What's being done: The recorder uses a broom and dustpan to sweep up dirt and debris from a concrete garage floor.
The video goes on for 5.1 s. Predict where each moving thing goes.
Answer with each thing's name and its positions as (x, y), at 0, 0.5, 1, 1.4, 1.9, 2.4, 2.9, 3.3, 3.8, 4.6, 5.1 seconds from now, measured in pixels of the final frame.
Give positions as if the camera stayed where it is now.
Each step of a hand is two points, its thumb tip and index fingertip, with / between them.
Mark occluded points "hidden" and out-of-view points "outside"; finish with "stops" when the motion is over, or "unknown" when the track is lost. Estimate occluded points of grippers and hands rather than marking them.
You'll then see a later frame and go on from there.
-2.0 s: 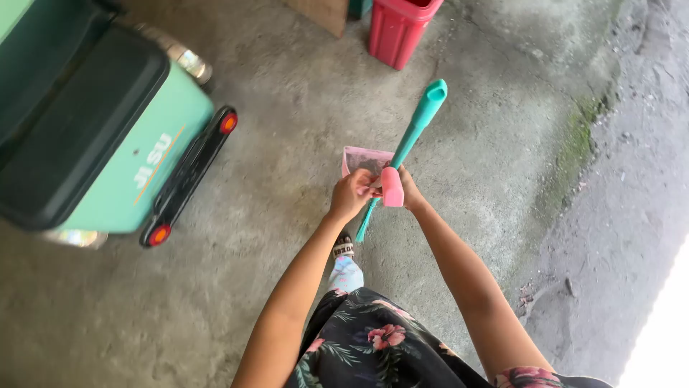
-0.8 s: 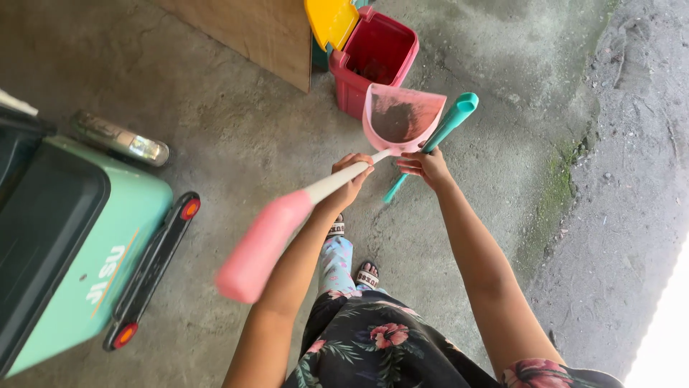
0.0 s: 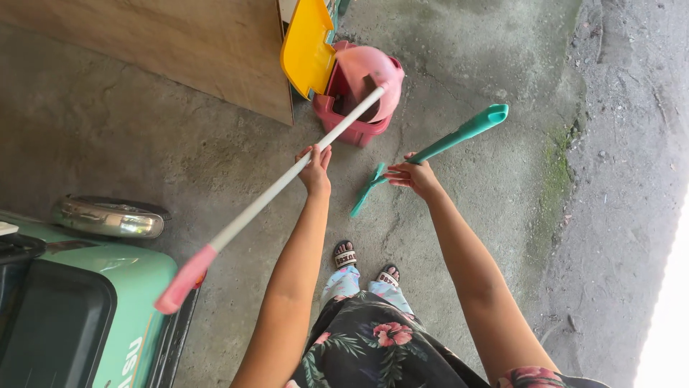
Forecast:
pink long-handled dustpan: (355, 108) (345, 109) (370, 155) (356, 255) outside outside outside outside outside outside outside
teal broom: (416, 160) (391, 153) (391, 174) (380, 234) (352, 319) (360, 359) outside (357, 371) outside outside outside
left hand: (315, 144)/(311, 147) (303, 152)/(300, 154) (301, 211)/(297, 211) (341, 315)/(341, 320) outside outside outside outside outside outside outside
right hand: (398, 163)/(406, 155) (375, 160)/(380, 149) (387, 156)/(380, 172) (366, 230)/(360, 241) (344, 322)/(348, 324) (354, 370)/(357, 368) outside (361, 379)/(359, 375) outside outside outside

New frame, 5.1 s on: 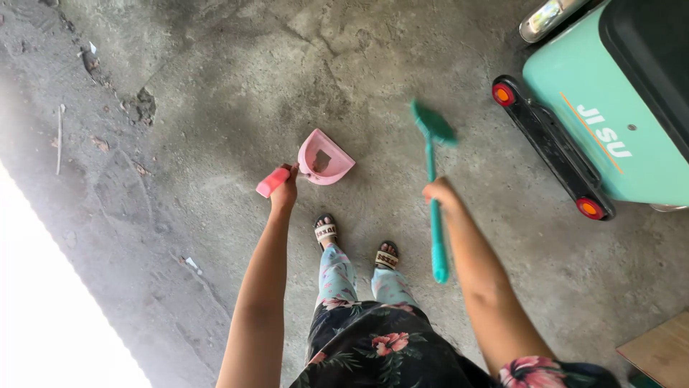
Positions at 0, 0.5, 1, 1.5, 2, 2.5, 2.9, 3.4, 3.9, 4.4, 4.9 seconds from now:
pink long-handled dustpan: (319, 164) (310, 147) (295, 137) (268, 73) (268, 51) outside outside outside outside outside outside
teal broom: (433, 181) (430, 172) (391, 160) (390, 67) (386, 41) (378, 15) (339, 9) (308, 23) outside outside outside
left hand: (298, 164)/(294, 171) (289, 139)/(288, 151) (262, 120)/(258, 137) (246, 75)/(248, 93) (235, 48)/(237, 66) outside/(215, 11) outside outside/(179, 7) outside/(167, 4) outside/(165, 7) outside/(120, 2)
right hand: (423, 190)/(426, 193) (424, 183)/(424, 179) (386, 170)/(386, 169) (384, 73)/(387, 75) (386, 49)/(380, 49) (368, 27)/(372, 28) (334, 17)/(331, 18) (305, 33)/(309, 33) outside outside outside

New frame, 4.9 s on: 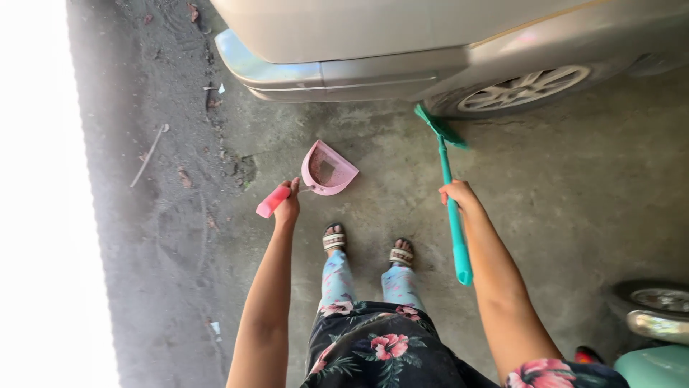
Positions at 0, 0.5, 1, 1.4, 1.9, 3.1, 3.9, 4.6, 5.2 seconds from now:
pink long-handled dustpan: (322, 174) (300, 162) (289, 167) (284, 175) (285, 188) (333, 231) (290, 239) (276, 235) (290, 232)
teal broom: (448, 183) (414, 196) (370, 205) (412, 182) (390, 233) (442, 266) (391, 256) (399, 202) (417, 214)
left hand: (297, 178)/(296, 189) (274, 163)/(271, 175) (265, 167)/(261, 179) (255, 169)/(253, 183) (265, 182)/(260, 194) (310, 234)/(302, 241) (278, 234)/(273, 241) (259, 234)/(257, 246) (267, 232)/(265, 244)
right hand: (439, 189)/(443, 193) (411, 204)/(410, 188) (365, 214)/(366, 199) (400, 189)/(403, 185) (385, 242)/(382, 224) (431, 271)/(434, 275) (382, 265)/(385, 270) (392, 213)/(396, 214) (414, 224)/(411, 217)

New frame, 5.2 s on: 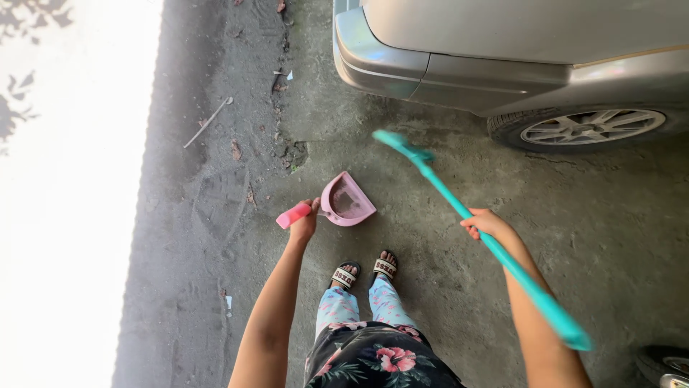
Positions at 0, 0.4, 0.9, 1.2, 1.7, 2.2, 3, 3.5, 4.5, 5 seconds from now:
pink long-handled dustpan: (341, 204) (342, 208) (385, 205) (425, 230) (434, 256) (428, 254) (417, 242) (414, 236) (404, 226) (407, 228)
teal broom: (466, 214) (424, 245) (466, 295) (498, 348) (466, 369) (476, 333) (443, 352) (432, 373) (424, 300) (431, 363)
left hand: (320, 198)/(314, 211) (329, 204)/(321, 215) (368, 204)/(357, 207) (407, 223)/(397, 223) (431, 243)/(420, 242) (421, 236)/(409, 237) (417, 221)/(406, 220) (412, 212)/(399, 210) (404, 208)/(391, 206) (407, 217)/(394, 215)
right hand: (461, 223)/(459, 217) (419, 251)/(419, 250) (458, 300)/(458, 302) (489, 342)/(489, 347) (459, 371)/(457, 372) (463, 331)/(466, 331) (432, 345)/(431, 351) (422, 372)/(431, 361) (412, 296)/(415, 297) (419, 360)/(421, 356)

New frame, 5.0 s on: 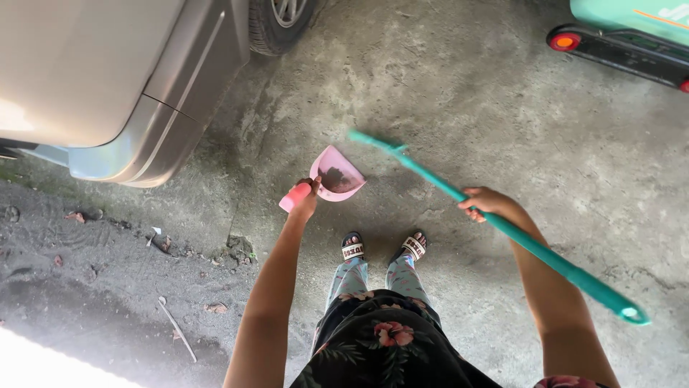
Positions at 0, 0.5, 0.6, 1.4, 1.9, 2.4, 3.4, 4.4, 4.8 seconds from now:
pink long-handled dustpan: (332, 179) (364, 184) (365, 187) (470, 184) (490, 183) (490, 195) (470, 205) (429, 226) (409, 234)
teal broom: (463, 198) (443, 236) (449, 246) (562, 259) (526, 262) (555, 267) (521, 296) (533, 243) (517, 260)
left hand: (320, 177)/(316, 187) (357, 183)/(349, 190) (356, 181)/(350, 189) (450, 178)/(437, 189) (476, 172)/(461, 178) (474, 182)/(459, 188) (464, 192)/(453, 195) (407, 222)/(400, 231) (384, 234)/(379, 245)
right hand: (456, 209)/(454, 205) (440, 241)/(440, 243) (442, 250)/(440, 249) (550, 258)/(552, 263) (522, 265)/(519, 260) (544, 265)/(551, 259) (514, 302)/(510, 282) (523, 253)/(521, 242) (516, 269)/(500, 257)

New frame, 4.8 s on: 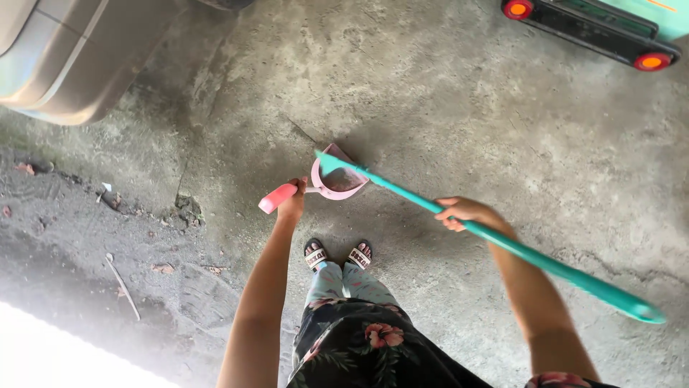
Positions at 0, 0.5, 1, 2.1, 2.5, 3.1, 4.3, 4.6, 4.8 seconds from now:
pink long-handled dustpan: (334, 180) (284, 183) (265, 184) (210, 161) (196, 157) (197, 193) (261, 234) (272, 230) (279, 238)
teal broom: (439, 210) (376, 195) (376, 160) (311, 154) (296, 78) (293, 128) (338, 175) (363, 151) (358, 138)
left hand: (306, 177)/(303, 190) (257, 191)/(257, 198) (230, 193)/(235, 201) (186, 170)/(194, 183) (167, 182)/(181, 191) (173, 219)/(187, 228) (238, 258)/(251, 264) (253, 264)/(264, 268) (263, 276)/(274, 280)
right hand: (435, 217)/(425, 209) (370, 205)/(372, 199) (370, 171)/(374, 154) (309, 163)/(311, 159) (295, 88)/(292, 80) (292, 132)/(287, 129) (340, 186)/(347, 186) (366, 160)/(356, 158) (360, 150)/(348, 132)

